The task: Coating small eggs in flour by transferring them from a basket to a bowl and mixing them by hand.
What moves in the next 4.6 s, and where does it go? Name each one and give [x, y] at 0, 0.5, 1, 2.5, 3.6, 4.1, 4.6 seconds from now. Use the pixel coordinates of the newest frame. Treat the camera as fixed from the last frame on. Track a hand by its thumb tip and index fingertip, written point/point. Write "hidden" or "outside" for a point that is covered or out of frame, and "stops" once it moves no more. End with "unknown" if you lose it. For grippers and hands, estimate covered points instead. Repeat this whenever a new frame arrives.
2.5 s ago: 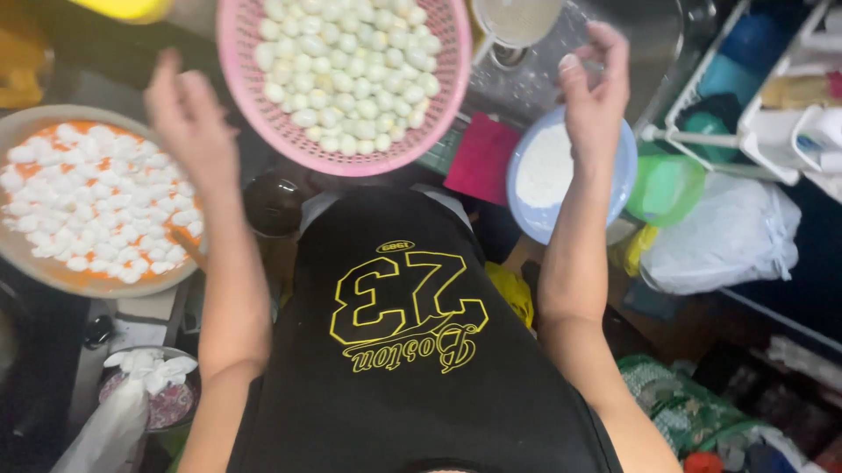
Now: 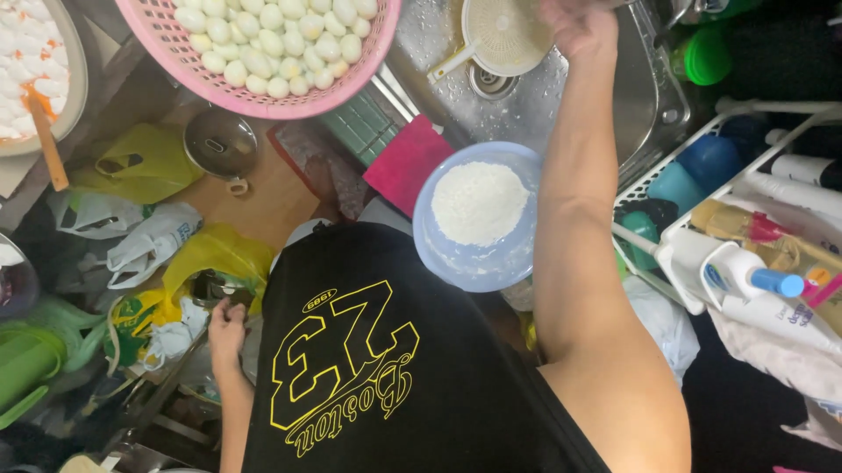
left hand: [238, 307]/[229, 298] [309, 209]/[307, 181] [578, 48]/[562, 32] [541, 28]/[556, 19] [545, 1]/outside outside outside

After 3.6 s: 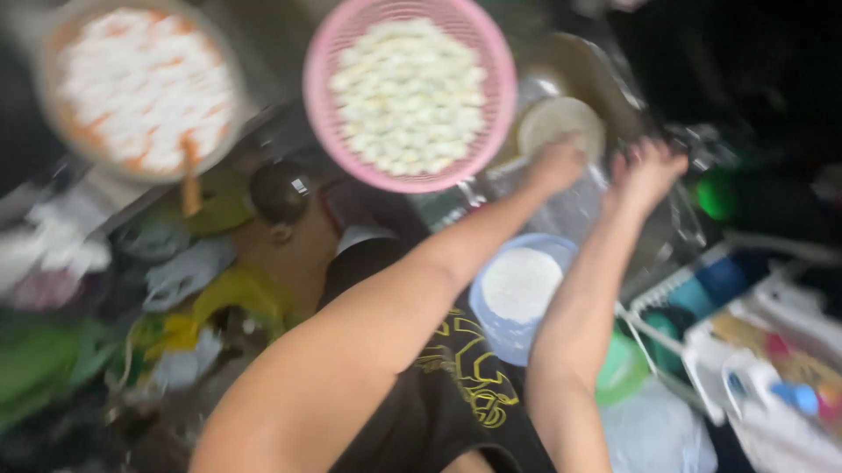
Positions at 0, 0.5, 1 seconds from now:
left hand: [586, 164]/[582, 147] [684, 171]/[673, 160] [574, 157]/[575, 150]
right hand: [642, 143]/[663, 151] [612, 145]/[625, 139] [621, 161]/[624, 159]

